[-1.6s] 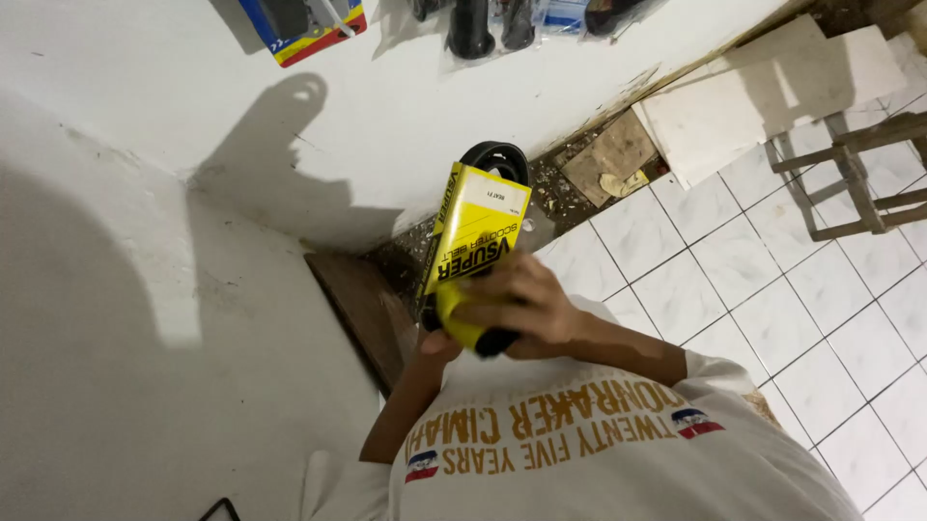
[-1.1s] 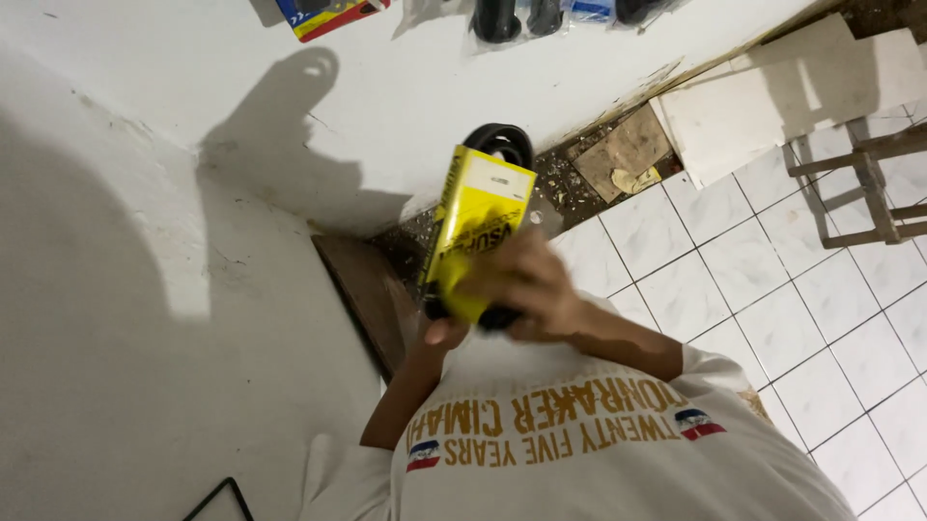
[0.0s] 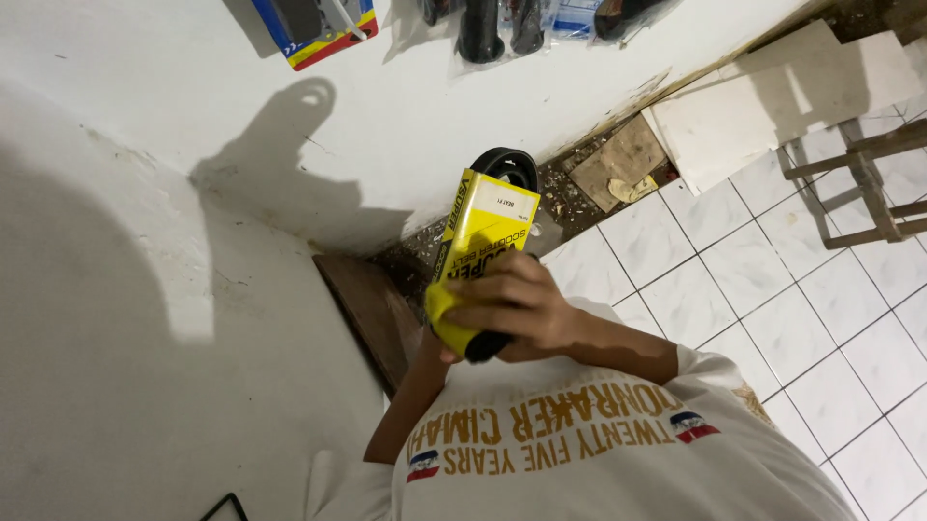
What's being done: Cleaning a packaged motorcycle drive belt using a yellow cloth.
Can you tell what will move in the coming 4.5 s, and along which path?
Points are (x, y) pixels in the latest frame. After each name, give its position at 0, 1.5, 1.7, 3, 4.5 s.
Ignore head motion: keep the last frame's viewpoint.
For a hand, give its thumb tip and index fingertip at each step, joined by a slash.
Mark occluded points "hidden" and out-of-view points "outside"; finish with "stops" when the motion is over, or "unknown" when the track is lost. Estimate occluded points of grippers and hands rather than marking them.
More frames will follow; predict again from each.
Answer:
drive belt in yellow and black sleeve: (487, 242) (503, 264) (495, 245) stops
yellow cloth with black trim: (461, 321) (564, 190) (492, 275) (475, 318) (496, 248)
left hand: (476, 337)/(492, 274) (453, 290)/(478, 282) (461, 281)/(474, 286) (483, 315)/(482, 308) (430, 338)/(473, 278)
right hand: (458, 359)/(450, 315) (565, 213)/(568, 165) (494, 327)/(477, 288) (495, 339)/(468, 312) (489, 284)/(484, 245)

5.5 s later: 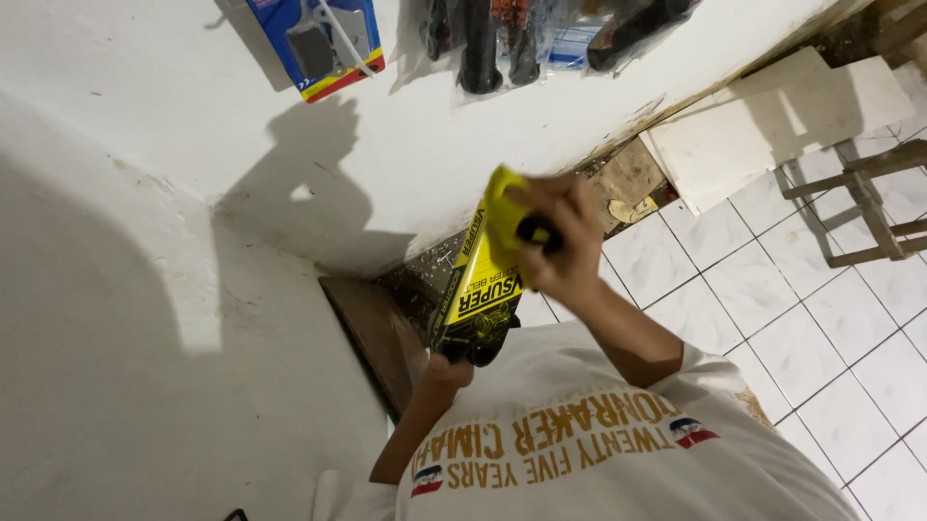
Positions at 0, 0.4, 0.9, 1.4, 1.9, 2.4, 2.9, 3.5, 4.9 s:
drive belt in yellow and black sleeve: (485, 275) (489, 272) (480, 265) (476, 253) (472, 256) (475, 249) (476, 254) (474, 254) (455, 249)
yellow cloth with black trim: (516, 213) (524, 206) (500, 233) (474, 289) (453, 340) (459, 339) (471, 308) (487, 289) (477, 320)
left hand: (437, 348)/(470, 295) (441, 344)/(471, 291) (428, 341)/(468, 300) (425, 340)/(460, 292) (420, 344)/(458, 283) (422, 346)/(459, 284) (412, 345)/(471, 282) (411, 346)/(450, 280) (395, 341)/(429, 290)
right hand: (516, 245)/(512, 199) (518, 238)/(521, 185) (498, 241)/(499, 215) (477, 328)/(462, 282) (458, 364)/(444, 335) (458, 361)/(448, 335) (490, 349)/(462, 306) (492, 323)/(476, 296) (492, 346)/(471, 318)

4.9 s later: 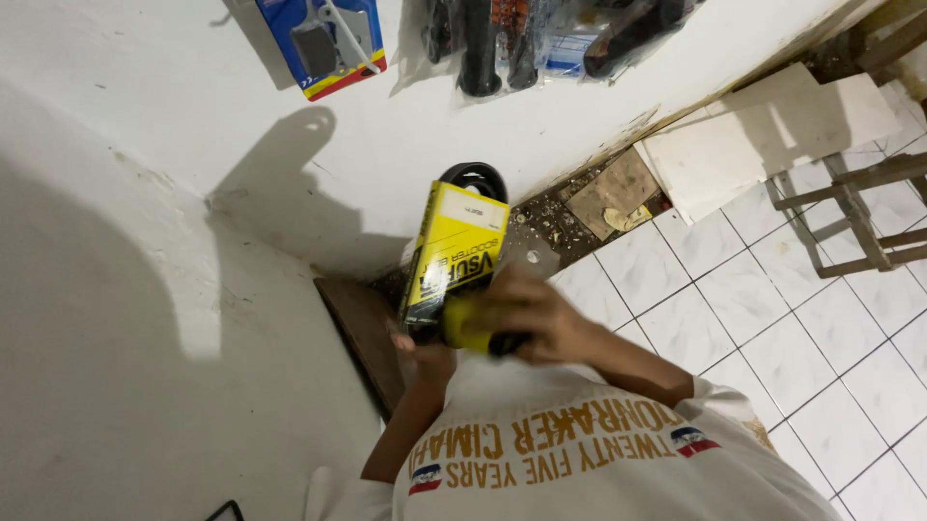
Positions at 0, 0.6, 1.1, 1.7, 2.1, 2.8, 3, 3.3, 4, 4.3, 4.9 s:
drive belt in yellow and black sleeve: (455, 255) (471, 268) (472, 268) (477, 272) (483, 272) (493, 272) (484, 260) (488, 270) (495, 269) (501, 267) (495, 273)
yellow cloth with black trim: (478, 326) (534, 241) (546, 224) (540, 227) (503, 274) (532, 219) (470, 345) (528, 223) (509, 268) (511, 266) (542, 213)
left hand: (394, 347)/(428, 296) (398, 342)/(436, 291) (406, 338)/(450, 287) (417, 351)/(466, 295) (429, 352)/(469, 299) (449, 333)/(477, 308) (429, 327)/(463, 303) (442, 337)/(466, 322) (444, 343)/(473, 309) (481, 340)/(474, 318) (475, 341)/(468, 327)
right hand: (493, 351)/(472, 323) (530, 284)/(522, 246) (541, 248)/(545, 211) (538, 265)/(540, 220) (522, 318)/(502, 267) (530, 259)/(527, 209) (489, 367)/(474, 327) (529, 257)/(530, 210) (523, 316)/(498, 269) (515, 314)/(495, 260) (533, 276)/(519, 222)

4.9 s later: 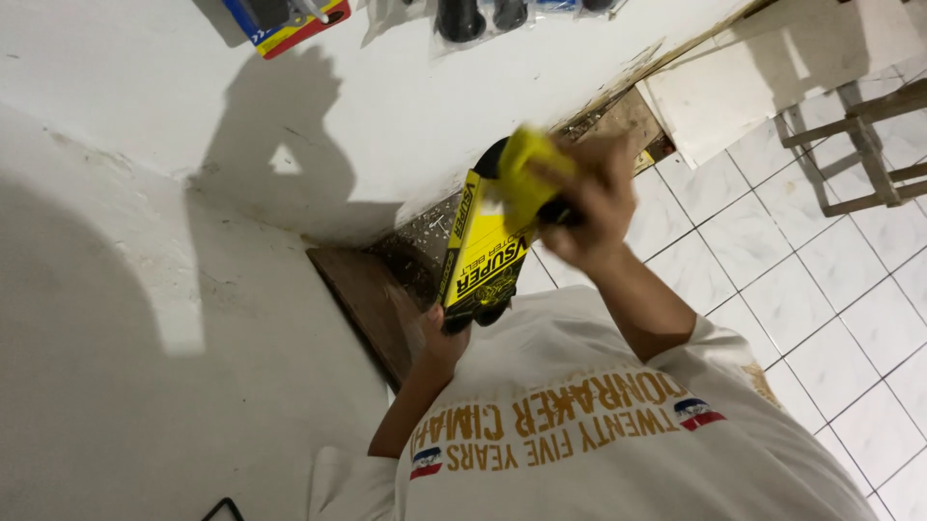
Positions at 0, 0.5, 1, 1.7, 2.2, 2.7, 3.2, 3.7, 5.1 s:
drive belt in yellow and black sleeve: (488, 237) (495, 237) (487, 238) (486, 237) (466, 223) (460, 222) (468, 224) (473, 225) (487, 229)
yellow cloth with black trim: (533, 179) (551, 166) (548, 181) (539, 183) (501, 240) (517, 218) (529, 200) (537, 195) (527, 180)
left hand: (470, 308)/(462, 293) (442, 304)/(466, 281) (427, 294)/(458, 266) (428, 295)/(462, 270) (432, 291)/(453, 266) (399, 286)/(438, 251) (413, 290)/(446, 256) (415, 291)/(448, 252) (439, 294)/(475, 271)
right hand: (525, 251)/(509, 190) (545, 189)/(551, 142) (551, 209)/(556, 155) (542, 211)/(540, 165) (501, 261)/(496, 226) (531, 251)/(526, 190) (525, 221)/(534, 185) (536, 220)/(547, 165) (528, 215)/(536, 146)

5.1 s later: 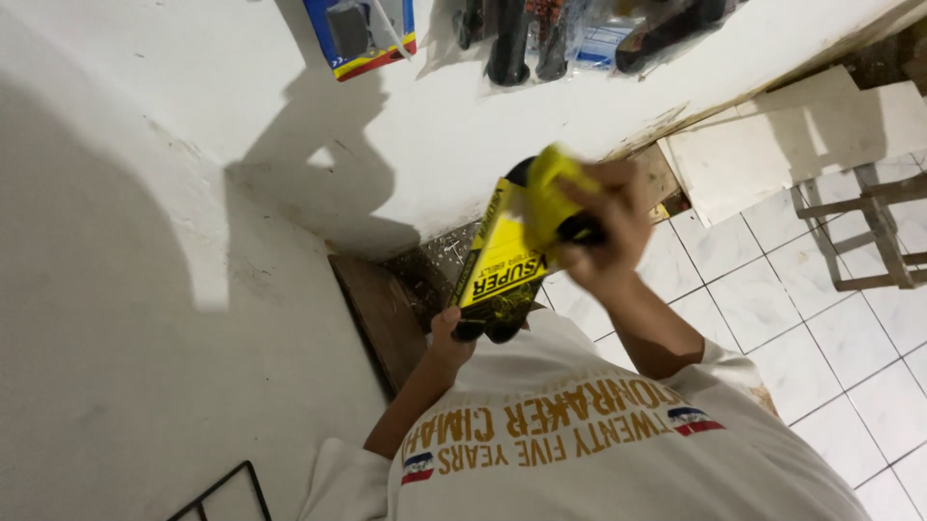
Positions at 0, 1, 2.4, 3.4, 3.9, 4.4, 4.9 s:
drive belt in yellow and black sleeve: (507, 252) (496, 247) (492, 247) (499, 255) (499, 254) (509, 253) (480, 243)
yellow cloth with black trim: (558, 200) (503, 249) (538, 197) (522, 237) (534, 204) (570, 180) (516, 237)
left hand: (455, 308)/(491, 291) (449, 303)/(488, 294) (442, 310)/(471, 282) (447, 315)/(470, 292) (469, 318)/(489, 275) (469, 327)/(497, 275) (449, 316)/(480, 304)
right hand: (556, 229)/(568, 171) (512, 281)/(500, 224) (535, 244)/(537, 191) (526, 269)/(538, 220) (526, 250)/(527, 192) (567, 198)/(581, 159) (535, 257)/(536, 215)

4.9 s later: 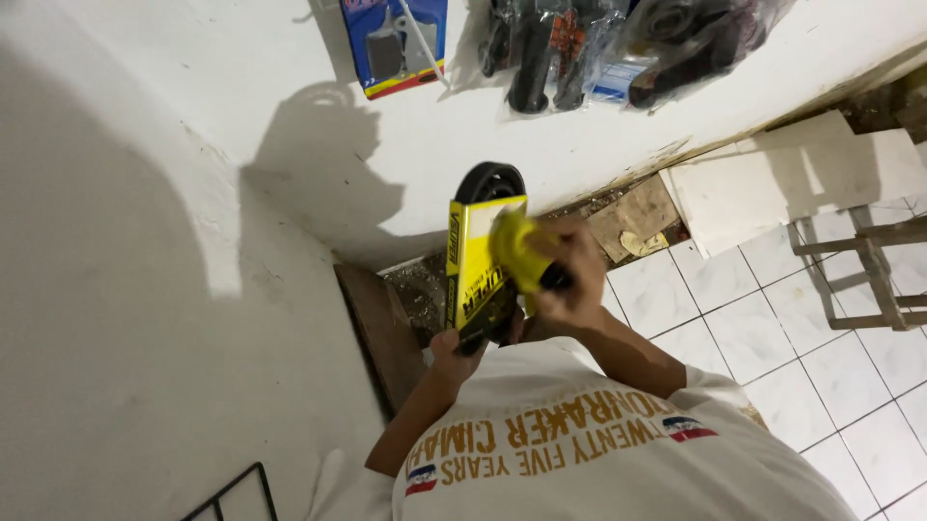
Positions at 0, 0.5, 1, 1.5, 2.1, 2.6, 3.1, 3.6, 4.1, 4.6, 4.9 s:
drive belt in yellow and black sleeve: (482, 258) (493, 270) (500, 275) (490, 266) (490, 260) (508, 272) (504, 258) (510, 263) (521, 274) (526, 289) (530, 294)
yellow cloth with black trim: (523, 252) (565, 226) (558, 219) (531, 235) (512, 255) (531, 267) (528, 280) (533, 283) (583, 254) (603, 227) (595, 210)
left hand: (450, 330)/(481, 319) (439, 338)/(505, 292) (462, 335)/(504, 319) (454, 332)/(489, 313) (452, 323)/(487, 322) (488, 343)/(483, 339) (508, 337)/(481, 253) (522, 341)/(489, 261) (518, 355)/(497, 265) (505, 374)/(503, 279) (499, 380)/(506, 286)
right hand: (541, 272)/(543, 231) (567, 241)/(579, 204) (556, 240)/(568, 200) (540, 255)/(547, 216) (509, 293)/(507, 251) (524, 306)/(533, 257) (542, 322)/(525, 277) (537, 318)/(524, 273) (591, 285)/(582, 230) (603, 227)/(598, 194) (606, 208)/(599, 176)

